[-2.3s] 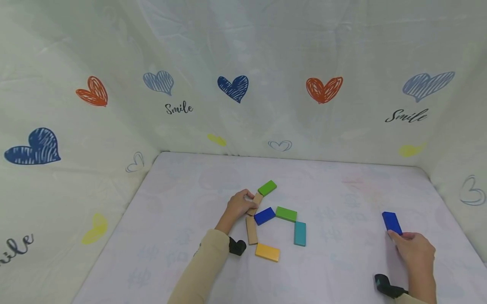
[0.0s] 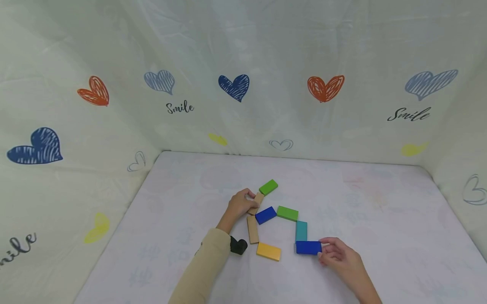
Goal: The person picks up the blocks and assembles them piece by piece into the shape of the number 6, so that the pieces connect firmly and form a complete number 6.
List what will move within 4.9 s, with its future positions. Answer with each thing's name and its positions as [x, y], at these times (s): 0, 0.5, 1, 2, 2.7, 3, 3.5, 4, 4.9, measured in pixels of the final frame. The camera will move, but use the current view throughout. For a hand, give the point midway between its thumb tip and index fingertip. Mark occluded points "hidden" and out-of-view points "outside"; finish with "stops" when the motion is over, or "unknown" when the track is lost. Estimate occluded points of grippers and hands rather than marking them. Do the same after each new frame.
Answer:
dark blue block: [309, 247] [295, 252] stops
right hand: [318, 250] [303, 251] [300, 250] [305, 239] [306, 242] [298, 255] stops

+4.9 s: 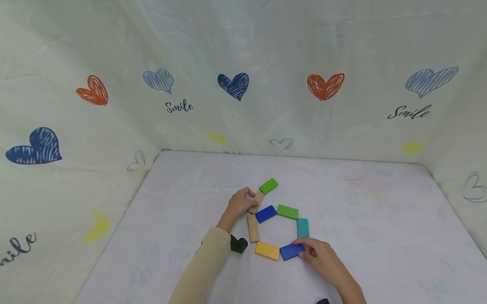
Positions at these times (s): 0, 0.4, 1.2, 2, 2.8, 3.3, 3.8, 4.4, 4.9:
right hand: [295, 253] [296, 251] [292, 249] [269, 257] [268, 253] [258, 238] [256, 238] [255, 239] [261, 230]

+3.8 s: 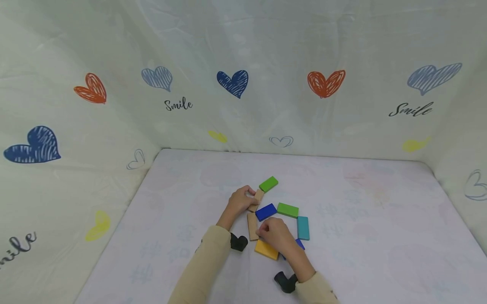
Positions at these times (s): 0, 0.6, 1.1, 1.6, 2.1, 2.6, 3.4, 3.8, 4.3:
right hand: [256, 237] [255, 238] [261, 229] [292, 207] [299, 211] [298, 212] [302, 216] [302, 219] [300, 220]

